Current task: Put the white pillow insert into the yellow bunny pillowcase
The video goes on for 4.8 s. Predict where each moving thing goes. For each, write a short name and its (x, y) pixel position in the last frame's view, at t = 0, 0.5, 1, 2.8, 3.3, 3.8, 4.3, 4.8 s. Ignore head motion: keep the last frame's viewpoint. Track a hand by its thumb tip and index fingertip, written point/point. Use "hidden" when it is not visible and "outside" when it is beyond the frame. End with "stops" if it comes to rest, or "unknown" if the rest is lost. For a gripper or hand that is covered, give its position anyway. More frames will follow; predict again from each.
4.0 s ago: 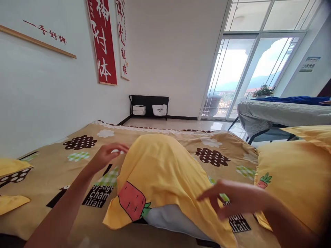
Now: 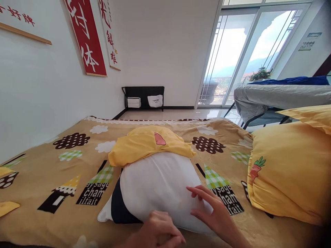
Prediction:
white pillow insert with navy stripe: (158, 185) (158, 185) (158, 185) (155, 191) (159, 188) (159, 197) (161, 201) (162, 187)
left hand: (181, 240)/outside (158, 199)/(163, 205) (180, 198)/(184, 187) (117, 187)/(125, 183) (141, 185)/(146, 182) (164, 176)/(158, 175) (162, 170)/(160, 178) (152, 165)/(150, 171)
right hand: (190, 206)/(187, 190) (222, 217)/(217, 214) unknown

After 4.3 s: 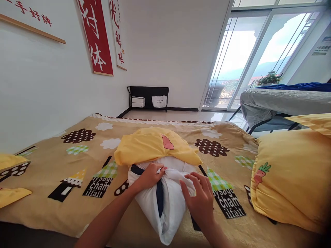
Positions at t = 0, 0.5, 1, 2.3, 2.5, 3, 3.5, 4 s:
white pillow insert with navy stripe: (164, 196) (166, 185) (158, 189) (154, 182) (155, 179) (155, 180) (158, 180) (160, 181)
yellow bunny pillowcase: (157, 145) (157, 145) (153, 145) (152, 143) (150, 143) (150, 142) (155, 142) (157, 143)
left hand: (166, 168)/(163, 176) (156, 162)/(154, 168) (141, 159)/(139, 154) (138, 163)/(140, 163) (137, 159)/(138, 160) (140, 159)/(142, 157) (165, 150)/(161, 146) (165, 159)/(161, 156)
right hand: (180, 182)/(183, 177) (151, 175)/(153, 168) (156, 178)/(158, 182) (143, 161)/(150, 166) (172, 169)/(175, 164) (158, 167)/(157, 159) (168, 161)/(166, 156) (180, 177)/(178, 167)

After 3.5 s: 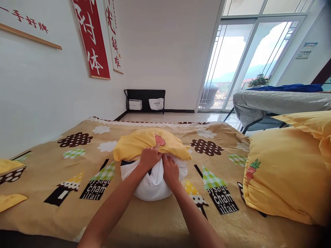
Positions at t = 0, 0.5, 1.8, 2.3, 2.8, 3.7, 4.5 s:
white pillow insert with navy stripe: (154, 180) (156, 181) (152, 176) (157, 172) (155, 171) (152, 169) (142, 165)
yellow bunny pillowcase: (151, 143) (152, 144) (151, 144) (151, 145) (149, 142) (145, 145) (200, 130)
left hand: (161, 151)/(157, 147) (161, 160)/(157, 157) (148, 165)/(148, 166) (140, 167)/(141, 165) (135, 164)/(138, 163) (124, 164)/(125, 167) (129, 182)/(128, 187)
right hand: (164, 162)/(162, 157) (175, 177)/(174, 167) (154, 185)/(154, 178) (141, 183)/(137, 172) unknown

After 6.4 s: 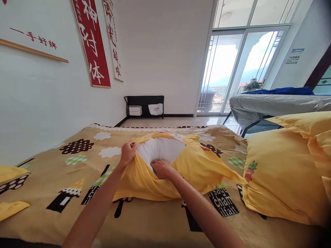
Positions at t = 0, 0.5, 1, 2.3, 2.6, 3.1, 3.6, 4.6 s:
white pillow insert with navy stripe: (160, 153) (153, 144) (147, 153) (157, 155) (154, 165) (155, 157) (146, 143) (151, 157)
yellow bunny pillowcase: (173, 172) (162, 169) (154, 181) (163, 185) (161, 191) (159, 188) (155, 181) (156, 188)
left hand: (135, 145)/(136, 144) (123, 148)/(124, 147) (111, 154)/(112, 155) (117, 151)/(118, 154) (115, 162)/(120, 161) (116, 152)/(114, 160) (107, 132)/(101, 144) (119, 156)/(123, 151)
right hand: (156, 169)/(153, 167) (179, 144)/(187, 152) (180, 148)/(178, 142) (196, 146)/(187, 140) (197, 166)/(191, 156) (197, 150)/(195, 152) (194, 146)/(193, 150) (196, 154)/(188, 150)

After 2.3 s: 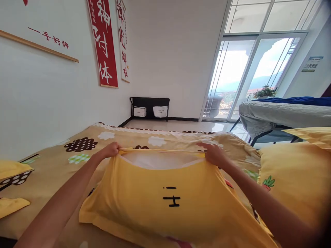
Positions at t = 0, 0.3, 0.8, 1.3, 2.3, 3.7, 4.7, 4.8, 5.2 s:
white pillow insert with navy stripe: (161, 161) (158, 172) (160, 164) (151, 147) (155, 163) (172, 162) (168, 146) (169, 144) (167, 137)
yellow bunny pillowcase: (168, 196) (166, 203) (164, 200) (161, 192) (162, 200) (166, 200) (167, 179) stops
left hand: (121, 154)/(122, 157) (118, 166)/(123, 165) (121, 155)/(117, 163) (113, 135)/(106, 147) (123, 161)/(128, 156) (145, 159)/(146, 154) (141, 137)/(141, 137) (140, 136)/(141, 136) (138, 133)/(138, 136)
right hand: (205, 155)/(195, 147) (207, 178)/(199, 166) (208, 161)/(205, 163) (204, 156)/(203, 160) (206, 164)/(197, 160) (205, 166)/(202, 170) (208, 145)/(205, 148) (207, 145)/(203, 147) (201, 143)/(198, 147)

